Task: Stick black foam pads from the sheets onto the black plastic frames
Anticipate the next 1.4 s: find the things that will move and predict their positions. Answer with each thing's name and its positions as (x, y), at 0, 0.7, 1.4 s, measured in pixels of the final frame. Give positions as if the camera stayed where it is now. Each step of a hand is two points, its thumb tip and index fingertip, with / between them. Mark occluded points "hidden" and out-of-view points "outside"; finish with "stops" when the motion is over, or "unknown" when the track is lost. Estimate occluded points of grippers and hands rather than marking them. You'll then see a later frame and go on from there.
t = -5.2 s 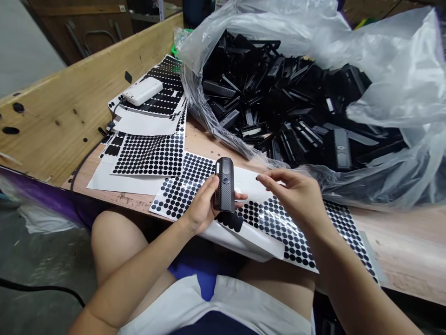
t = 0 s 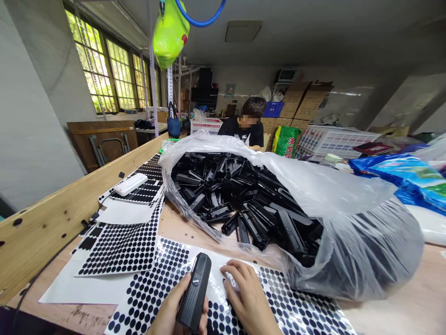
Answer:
right hand: (226, 278)/(220, 271) (226, 279)/(220, 272) (239, 281)/(238, 282)

